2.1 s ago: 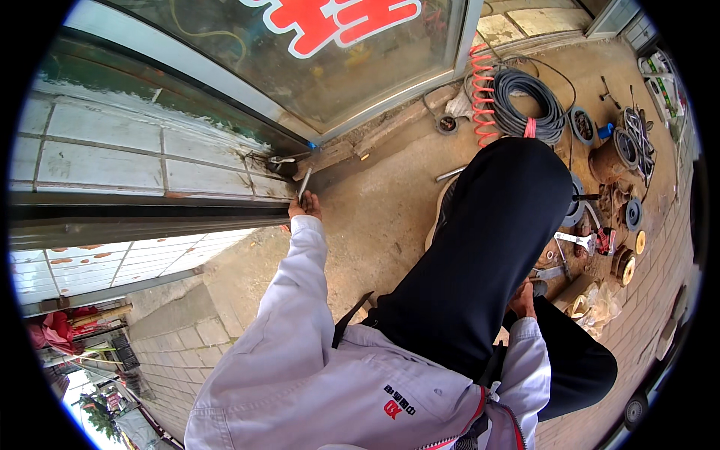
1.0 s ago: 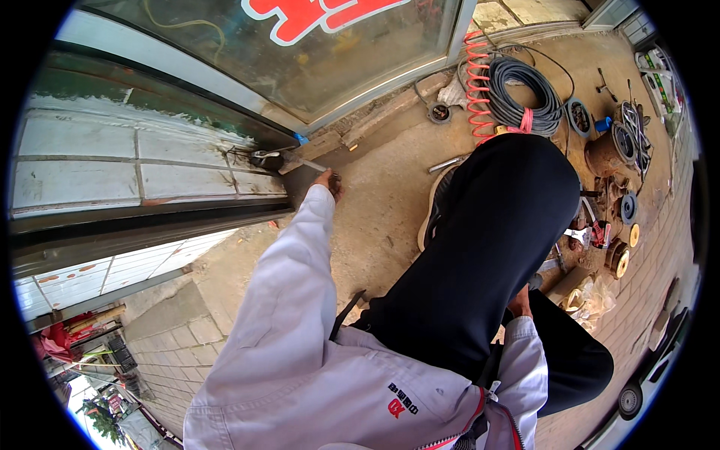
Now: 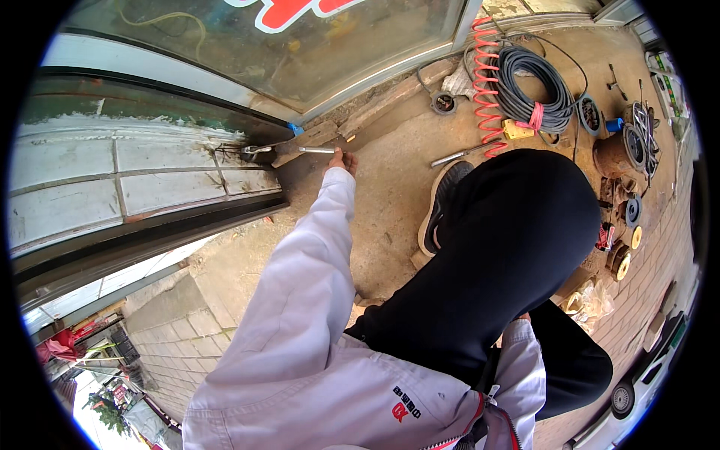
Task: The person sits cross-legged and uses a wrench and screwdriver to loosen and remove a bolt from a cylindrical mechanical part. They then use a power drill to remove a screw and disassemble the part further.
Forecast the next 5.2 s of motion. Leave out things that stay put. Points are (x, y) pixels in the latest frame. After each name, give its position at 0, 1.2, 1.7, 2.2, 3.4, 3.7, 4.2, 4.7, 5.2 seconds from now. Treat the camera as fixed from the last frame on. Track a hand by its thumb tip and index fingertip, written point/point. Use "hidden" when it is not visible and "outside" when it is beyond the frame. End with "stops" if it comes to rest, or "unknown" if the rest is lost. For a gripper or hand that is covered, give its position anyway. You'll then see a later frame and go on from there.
dark pump oil can with long spout: (254, 154) (254, 154) (258, 150) (248, 149) (366, 87) (549, 31) (655, 251) (628, 276) (601, 304)
left hand: (336, 148)/(340, 151) (303, 161)/(300, 164) (238, 147)/(230, 147) (222, 141)/(230, 144) (325, 45)/(323, 53) outside (685, 215)/(680, 207) (660, 283)/(656, 275) (623, 309)/(621, 299)
right hand: (492, 293)/(496, 285) (492, 297)/(496, 291) (487, 279)/(491, 274) (481, 269)/(487, 269) (518, 250)/(519, 240) (584, 248)/(586, 235) (634, 272)/(644, 247) (598, 284)/(626, 237) (561, 308)/(607, 251)

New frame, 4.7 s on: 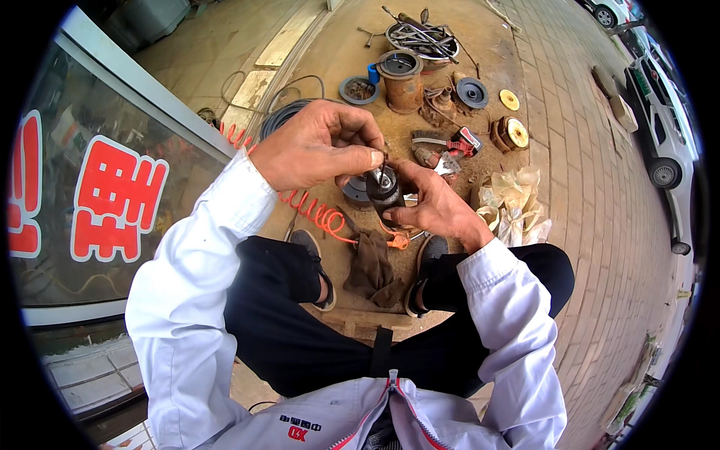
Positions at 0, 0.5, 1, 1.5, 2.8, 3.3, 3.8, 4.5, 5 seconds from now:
dark pump oil can with long spout: (384, 188) (381, 238) (387, 244) (367, 237) (371, 228) stops
left hand: (380, 159)/(375, 159) (376, 225)/(377, 219) (386, 285)/(370, 252) (378, 267)/(364, 251) (379, 256)/(362, 246) stops
right hand: (390, 219)/(379, 159) (373, 271)/(377, 188) (371, 271)/(393, 201) (361, 262)/(369, 196) (362, 254)/(373, 200) (363, 255)/(372, 203) (365, 254)/(370, 213) (365, 255)/(374, 218) (366, 254)/(374, 202)

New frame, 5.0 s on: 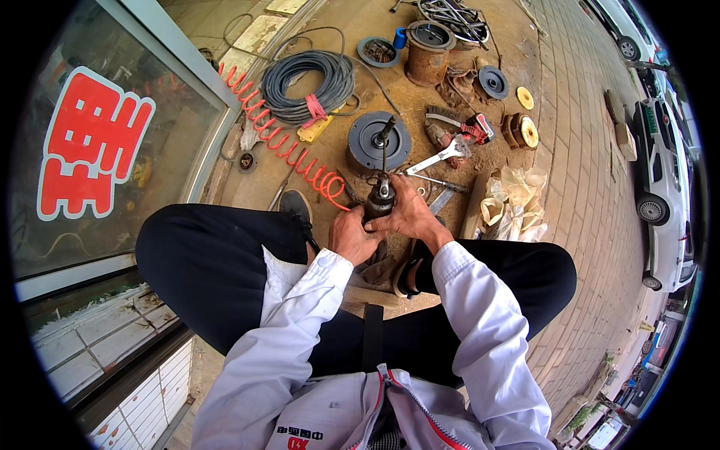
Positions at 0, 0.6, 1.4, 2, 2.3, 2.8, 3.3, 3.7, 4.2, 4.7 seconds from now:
right hand: (371, 229)/(386, 173) (371, 226)/(382, 190) (372, 228)/(383, 190) (372, 228)/(386, 185) (372, 227)/(386, 179) (372, 227)/(385, 195) (373, 224)/(386, 196) (373, 228)/(385, 180) (371, 224)/(385, 195) (372, 226)/(385, 199)

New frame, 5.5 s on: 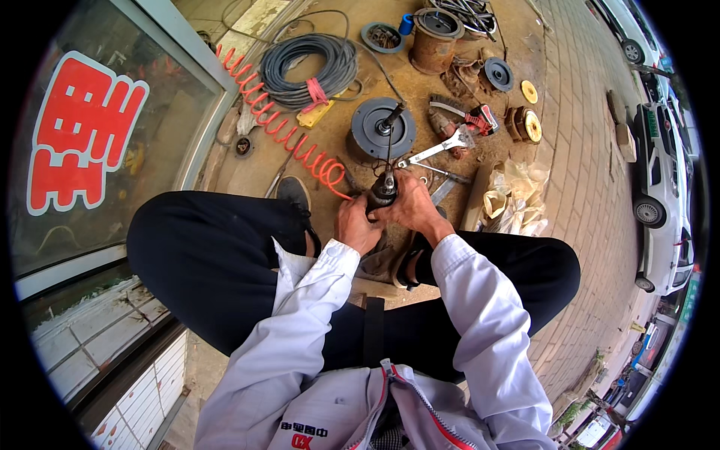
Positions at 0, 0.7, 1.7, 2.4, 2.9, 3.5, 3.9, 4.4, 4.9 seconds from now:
dark pump oil can with long spout: (382, 191) (383, 191) (380, 190) (361, 175) (47, 232) (221, 284) (226, 285) (217, 287) hidden
left hand: (383, 214)/(372, 198) (383, 216)/(373, 199) (381, 214)/(372, 197) (378, 196)/(362, 180) (81, 229)/(60, 210) (234, 277)/(225, 279) (238, 276)/(226, 279) (251, 284)/(246, 285) (163, 77)/(163, 53)
right hand: (376, 212)/(390, 185) (377, 217)/(389, 181) (375, 214)/(388, 185) (384, 194)/(403, 148) (411, 170)/(421, 147) (419, 200)/(416, 185) (442, 202)/(440, 190) (396, 199)/(408, 182) (410, 159)/(410, 156)

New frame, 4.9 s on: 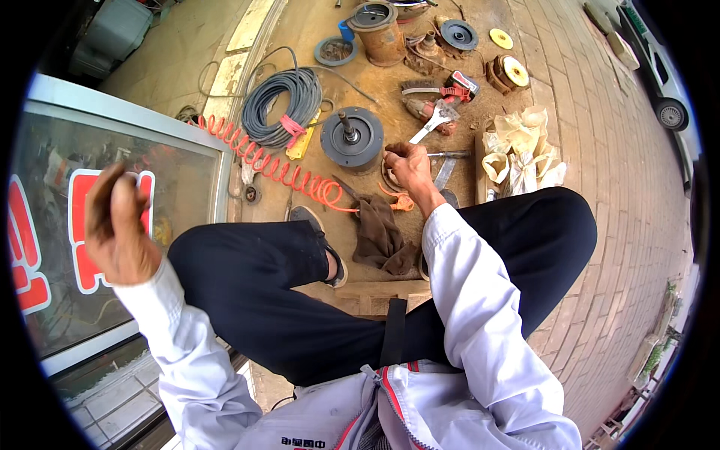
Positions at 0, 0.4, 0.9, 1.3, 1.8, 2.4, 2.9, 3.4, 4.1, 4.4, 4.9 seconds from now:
left hand: (125, 185)/(122, 168) (317, 139)/(317, 139) (327, 139)/(328, 140) (328, 140)/(329, 142) (333, 138)/(333, 139) (335, 137)/(336, 139) (334, 137)/(336, 136) (339, 136)/(342, 134) (337, 136)/(342, 134) (340, 132)/(343, 134) (344, 132)/(345, 136)
right hand: (383, 154)/(385, 150) (371, 135)/(374, 132) (355, 135)/(373, 128) (353, 137)/(370, 129) (354, 136)/(368, 127) (354, 131)/(366, 126) (363, 132)/(376, 117) (354, 142)/(361, 132) (354, 143)/(364, 138) (354, 143)/(362, 135) (361, 131)/(365, 134)

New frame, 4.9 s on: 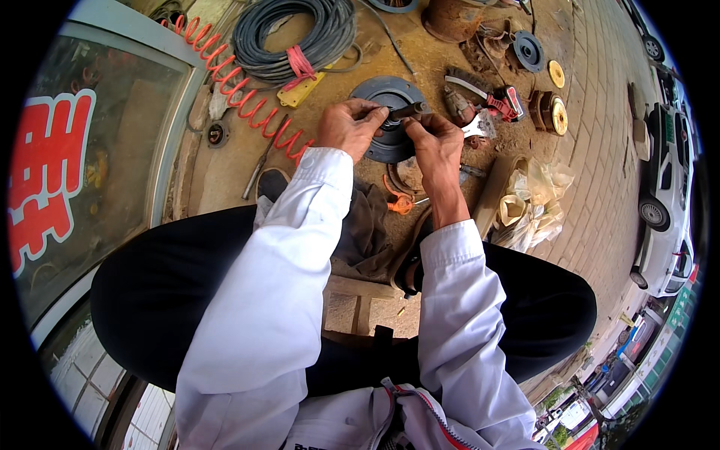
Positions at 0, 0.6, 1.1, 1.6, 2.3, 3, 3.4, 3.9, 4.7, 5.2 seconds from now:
left hand: (385, 110)/(382, 113) (384, 109)/(379, 115) (386, 107)/(378, 117) (372, 118)/(372, 112) (353, 129)/(351, 108) (350, 134)/(351, 109) (347, 135)/(346, 110) (334, 132)/(340, 107) (415, 95)/(379, 65) (405, 73)/(407, 83)
right hand: (408, 119)/(408, 122) (407, 119)/(405, 122) (403, 121)/(398, 123) (405, 129)/(397, 124) (378, 141)/(368, 120) (375, 147)/(373, 122) (371, 148)/(368, 121) (364, 156)/(363, 125) (374, 145)/(368, 118) (369, 146)/(360, 121)

